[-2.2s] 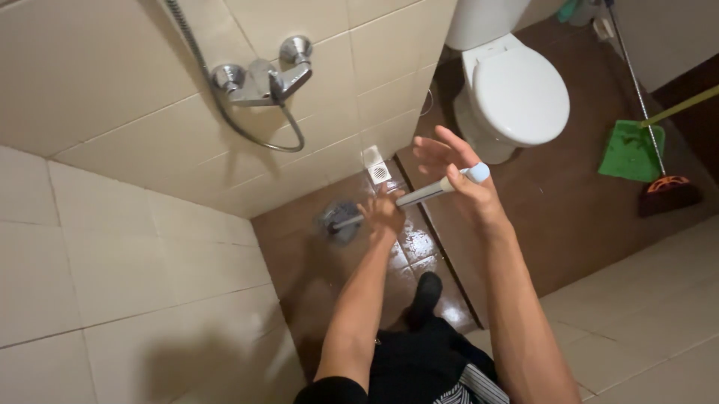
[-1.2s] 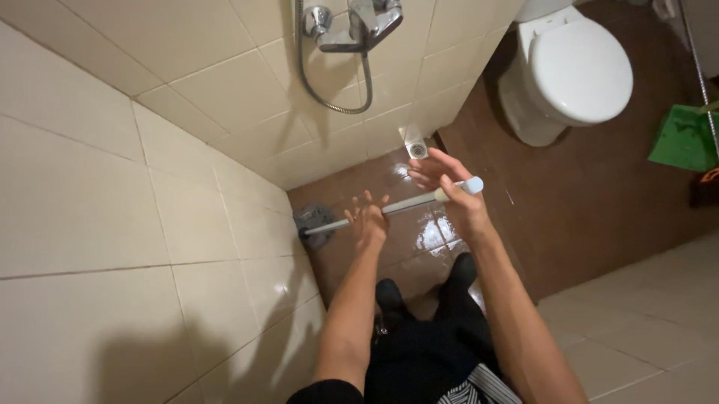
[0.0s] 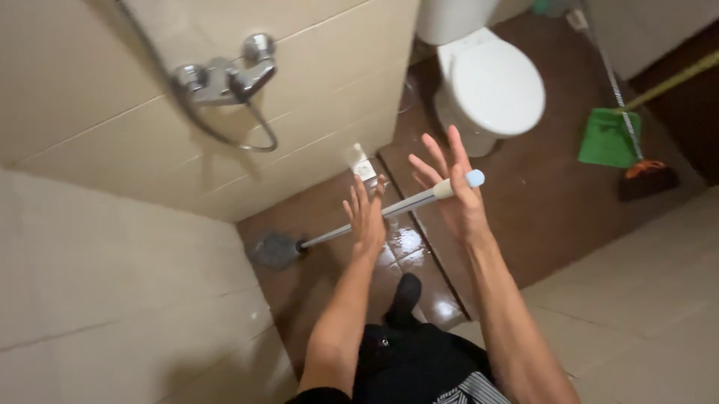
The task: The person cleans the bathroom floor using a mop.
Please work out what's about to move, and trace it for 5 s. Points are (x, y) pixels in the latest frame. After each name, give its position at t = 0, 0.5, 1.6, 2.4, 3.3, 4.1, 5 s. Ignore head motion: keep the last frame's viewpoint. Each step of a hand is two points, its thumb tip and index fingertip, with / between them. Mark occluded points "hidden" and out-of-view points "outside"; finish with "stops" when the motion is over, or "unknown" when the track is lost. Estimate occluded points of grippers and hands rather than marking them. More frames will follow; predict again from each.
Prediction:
gray string mop with pale blue handle: (389, 210) (460, 179) (432, 194) (313, 247) (354, 238) (460, 199) (421, 178)
left hand: (373, 218)/(382, 176) (438, 190)/(451, 151) (420, 206)/(427, 174) (319, 246)/(321, 230) (356, 224)/(363, 210) (458, 203)/(461, 177) (413, 189)/(420, 186)
right hand: (459, 166)/(453, 127) (557, 133)/(554, 93) (508, 157)/(510, 124) (337, 231)/(338, 195) (388, 232)/(398, 188) (519, 190)/(525, 149) (448, 152)/(462, 122)

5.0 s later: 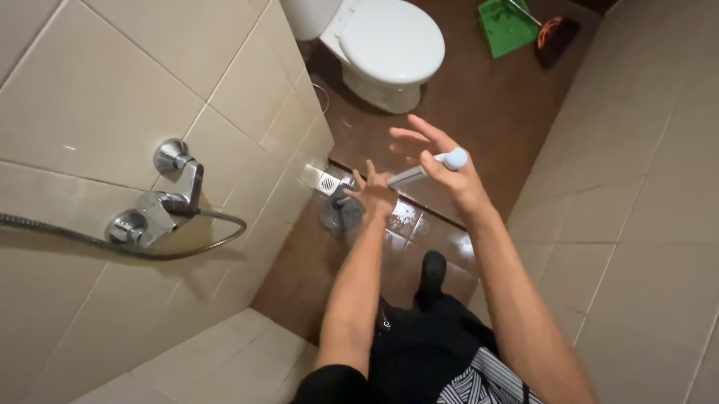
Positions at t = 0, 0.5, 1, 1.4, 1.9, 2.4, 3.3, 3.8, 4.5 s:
gray string mop with pale blue handle: (399, 180) (378, 200) (400, 231) (438, 248) (528, 298) (617, 359) (579, 346) (500, 299) (401, 260)
left hand: (392, 186)/(396, 180) (374, 205)/(376, 190) (386, 229)/(393, 210) (426, 240)/(426, 216) (494, 286)/(514, 256) (582, 338)/(600, 288) (545, 325)/(571, 290) (477, 291)/(505, 254) (388, 253)/(405, 222)
right hand: (423, 158)/(412, 120) (397, 194)/(397, 156) (433, 247)/(438, 206) (493, 272)/(491, 232) (622, 333)/(642, 289) outside (679, 391)/(716, 346) (581, 324)/(613, 278) (459, 288)/(495, 255)

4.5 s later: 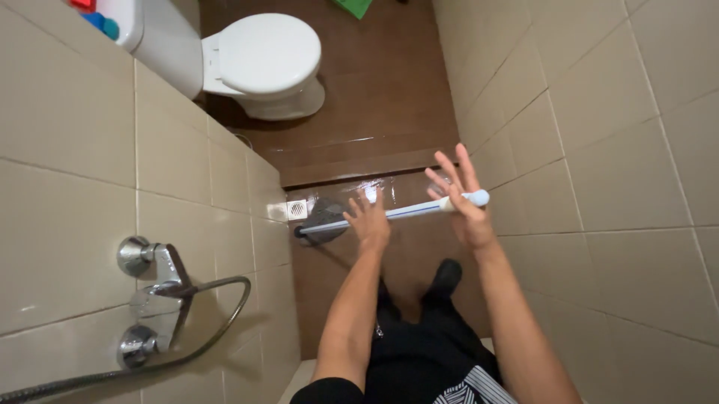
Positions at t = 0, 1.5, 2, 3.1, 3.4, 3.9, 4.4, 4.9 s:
gray string mop with pale blue handle: (394, 213) (479, 210) (582, 204) (618, 203) (596, 205) (492, 217) (402, 232) (371, 241)
left hand: (382, 221)/(377, 186) (464, 215)/(452, 181) (545, 208)/(542, 176) (569, 204)/(588, 184) (548, 209)/(565, 189) (464, 230)/(473, 198) (391, 244)/(387, 207) (368, 248)/(362, 217)
right hand: (453, 189)/(461, 148) (598, 169)/(592, 131) outside outside outside (595, 191)/(590, 141) (459, 203)/(454, 161) (407, 217)/(398, 176)

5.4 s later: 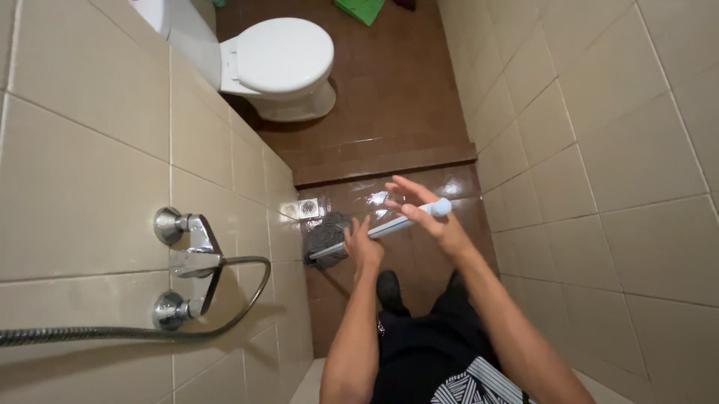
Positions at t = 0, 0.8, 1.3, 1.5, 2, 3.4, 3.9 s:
gray string mop with pale blue handle: (379, 231) (440, 208) (542, 186) (584, 178) (654, 174) (501, 189) (421, 191)
left hand: (374, 237)/(367, 214) (427, 212)/(407, 179) (504, 199)/(504, 158) (545, 191)/(542, 152) (603, 184)/(607, 145) (471, 201)/(473, 177) (398, 205)/(403, 178)
right hand: (406, 207)/(397, 177) (517, 166)/(487, 137) (695, 129)/(657, 99) outside/(705, 99) outside (578, 174)/(553, 152) (471, 172)/(478, 130)

